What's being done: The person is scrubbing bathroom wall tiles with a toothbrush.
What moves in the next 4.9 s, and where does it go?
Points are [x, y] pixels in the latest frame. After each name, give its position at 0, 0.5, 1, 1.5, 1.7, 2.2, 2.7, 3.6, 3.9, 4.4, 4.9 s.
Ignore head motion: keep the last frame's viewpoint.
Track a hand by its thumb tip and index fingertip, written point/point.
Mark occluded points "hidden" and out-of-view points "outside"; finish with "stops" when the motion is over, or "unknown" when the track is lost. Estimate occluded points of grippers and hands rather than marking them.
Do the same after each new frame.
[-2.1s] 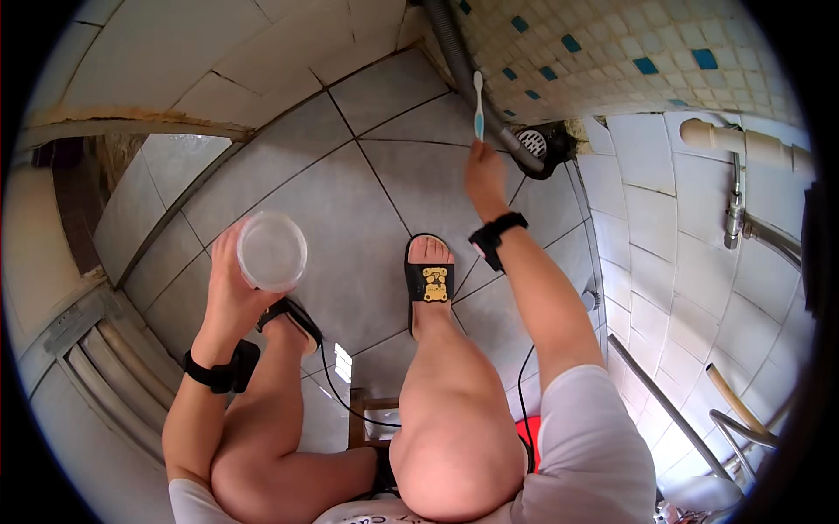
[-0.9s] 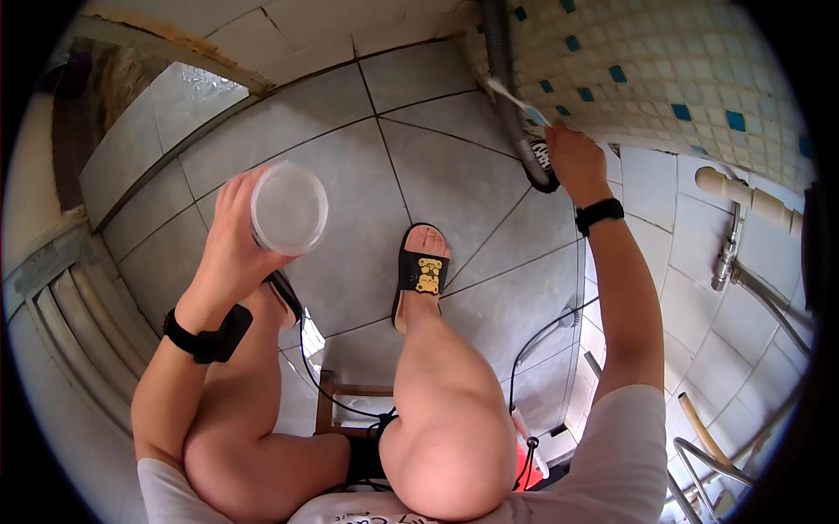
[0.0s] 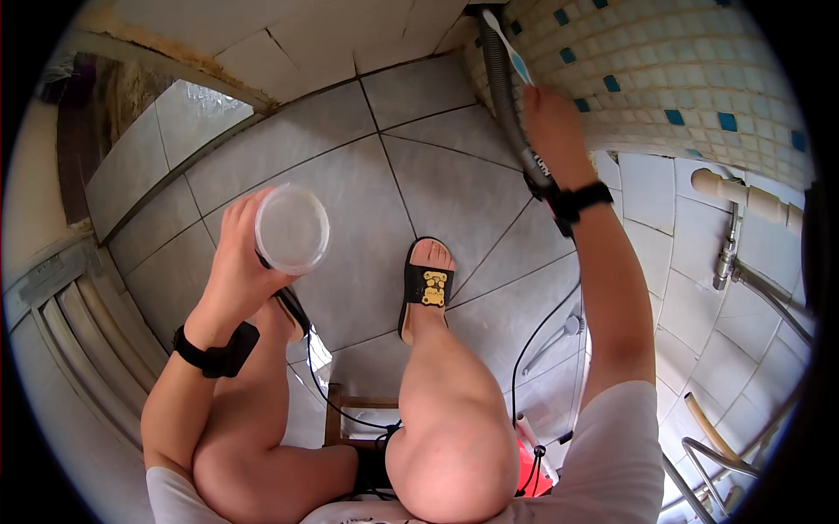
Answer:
white and blue toothbrush: [516, 62] [502, 106] [449, 37] [439, 52] [443, 37] [437, 45] [430, 46] [532, 65] [563, 44] [571, 34] [664, 21]
clear plastic cup: [291, 229] [288, 231] [292, 227] [291, 224] [291, 229] [286, 227] [291, 227] [287, 229] [271, 228] [254, 225] [252, 231]
left hand: [295, 266]/[278, 191] [293, 270]/[275, 196] [295, 262]/[280, 189] [297, 259]/[284, 187] [294, 261]/[281, 191] [294, 260]/[279, 192] [298, 261]/[284, 190] [291, 269]/[272, 191] [284, 268]/[253, 188] [270, 261]/[231, 183] [265, 265]/[229, 189]
right hand: [528, 89]/[532, 99] [509, 139]/[513, 146] [439, 52]/[422, 72] [427, 60]/[413, 81] [429, 49]/[413, 70] [421, 58]/[406, 76] [413, 56]/[395, 72] [531, 87]/[536, 104] [567, 77]/[570, 88] [588, 63]/[591, 68] [673, 65]/[680, 81]

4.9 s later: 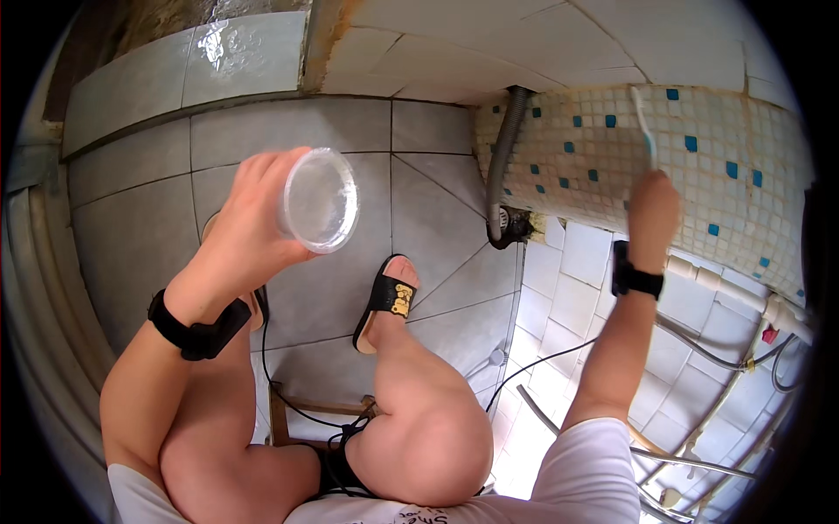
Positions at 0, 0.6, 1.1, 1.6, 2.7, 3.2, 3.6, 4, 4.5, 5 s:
white and blue toothbrush: [650, 144] [688, 147] [539, 176] [538, 169] [551, 136] [512, 180] [510, 132] [489, 114] [504, 96] [471, 149]
clear plastic cup: [319, 200] [326, 201] [352, 191] [356, 202] [340, 205] [342, 205] [342, 208] [337, 210] [327, 209] [330, 206]
left hand: [314, 238]/[315, 151] [326, 239]/[323, 154] [349, 232]/[345, 146] [356, 240]/[357, 156] [334, 244]/[345, 165] [333, 248]/[342, 165] [335, 247]/[342, 169] [332, 249]/[339, 171] [320, 249]/[326, 168] [324, 244]/[331, 167]
right hand: [644, 174]/[644, 185] [678, 176]/[678, 190] [537, 199]/[539, 200] [537, 185]/[541, 194] [539, 165]/[542, 165] [509, 195]/[511, 195] [500, 149]/[487, 150] [474, 132]/[465, 137] [486, 99]/[483, 102] [456, 167]/[458, 173]

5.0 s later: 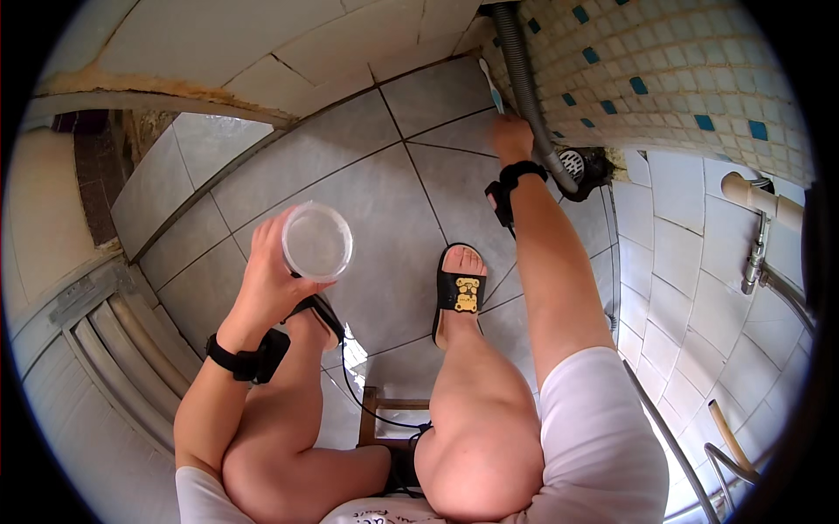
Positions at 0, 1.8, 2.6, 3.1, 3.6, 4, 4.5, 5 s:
white and blue toothbrush: [497, 97] [519, 174] [526, 206] [520, 209] [471, 183] [461, 168] [438, 192] [448, 199]
right hand: [489, 122]/[495, 127] [492, 197]/[492, 205] [513, 207]/[506, 224] [508, 211]/[502, 217] [466, 195]/[463, 212] [461, 188]/[466, 201] [458, 197]/[464, 206] [467, 208]/[477, 217]

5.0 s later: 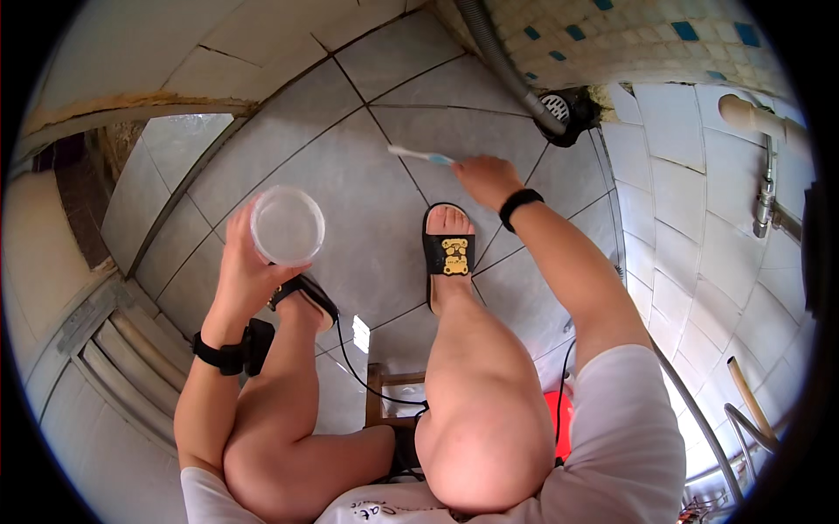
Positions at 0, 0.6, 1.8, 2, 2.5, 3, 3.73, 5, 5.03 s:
white and blue toothbrush: [434, 157] [495, 142] [510, 153] [492, 146] [449, 136] [396, 112] [461, 56] [353, 35] [352, 35]
right hand: [455, 164]/[467, 173] [503, 168]/[507, 173] [494, 158]/[490, 177] [478, 169]/[477, 165] [451, 157]/[457, 160] [419, 127]/[422, 127] [455, 80]/[458, 86] [384, 40]/[384, 38] [381, 41]/[381, 38]

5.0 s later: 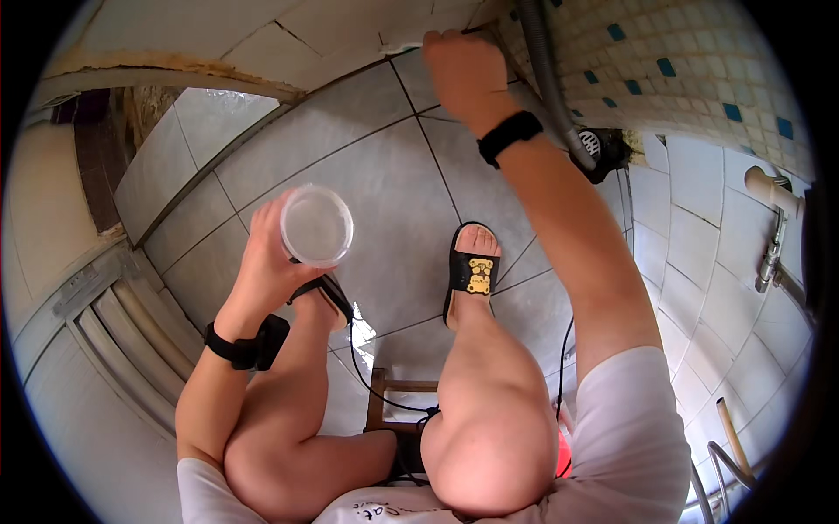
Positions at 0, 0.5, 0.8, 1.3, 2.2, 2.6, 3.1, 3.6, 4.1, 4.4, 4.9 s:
white and blue toothbrush: [416, 45] [418, 38] [422, 24] [429, 22] [418, 38] [419, 48] [416, 47] [430, 33] [451, 24] [382, 54] [417, 37]
right hand: [443, 56]/[444, 53] [447, 48]/[445, 44] [464, 42]/[461, 34] [468, 35]/[471, 31] [452, 41]/[453, 39] [450, 54]/[450, 51] [451, 51]/[449, 49] [455, 35]/[478, 36] [479, 25]/[501, 23] [411, 53]/[431, 46] [457, 48]/[454, 37]

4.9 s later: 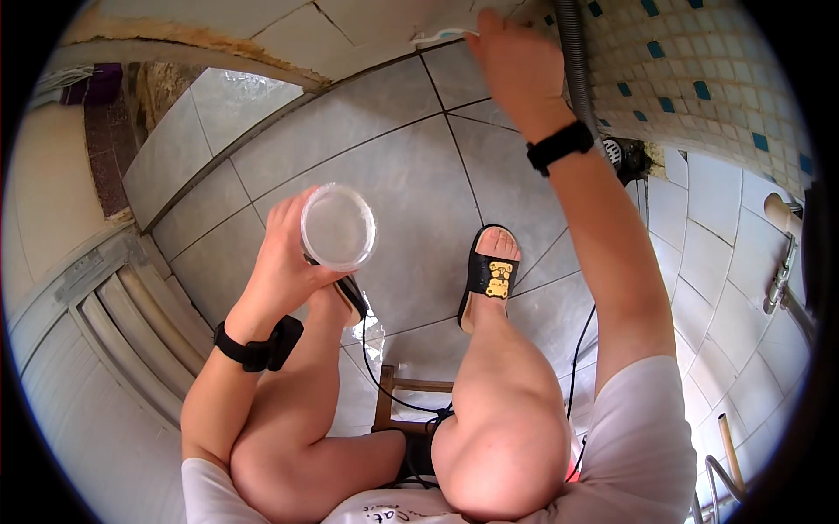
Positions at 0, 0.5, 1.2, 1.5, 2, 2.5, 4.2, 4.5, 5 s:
white and blue toothbrush: [451, 33] [479, 31] [451, 31] [420, 30] [453, 27] outside [505, 9] outside outside
clear plastic cup: [337, 227] [338, 227] [229, 249] [139, 357] [151, 334] [137, 323] [140, 309] [139, 313] [148, 310]
left hand: [346, 267]/[325, 187] [345, 265]/[323, 187] [286, 301]/[232, 206] [226, 436]/[116, 303] [228, 407]/[130, 293] [205, 398]/[124, 283] [192, 377]/[120, 259] [206, 387]/[127, 273] [217, 385]/[129, 275]
right hand: [492, 47]/[490, 36] [505, 47]/[529, 50] [453, 57]/[430, 77] [405, 52]/[382, 86] [420, 29]/[414, 37] outside/[378, 13] [476, 11]/[456, 27] outside/[452, 14] outside/[452, 17]

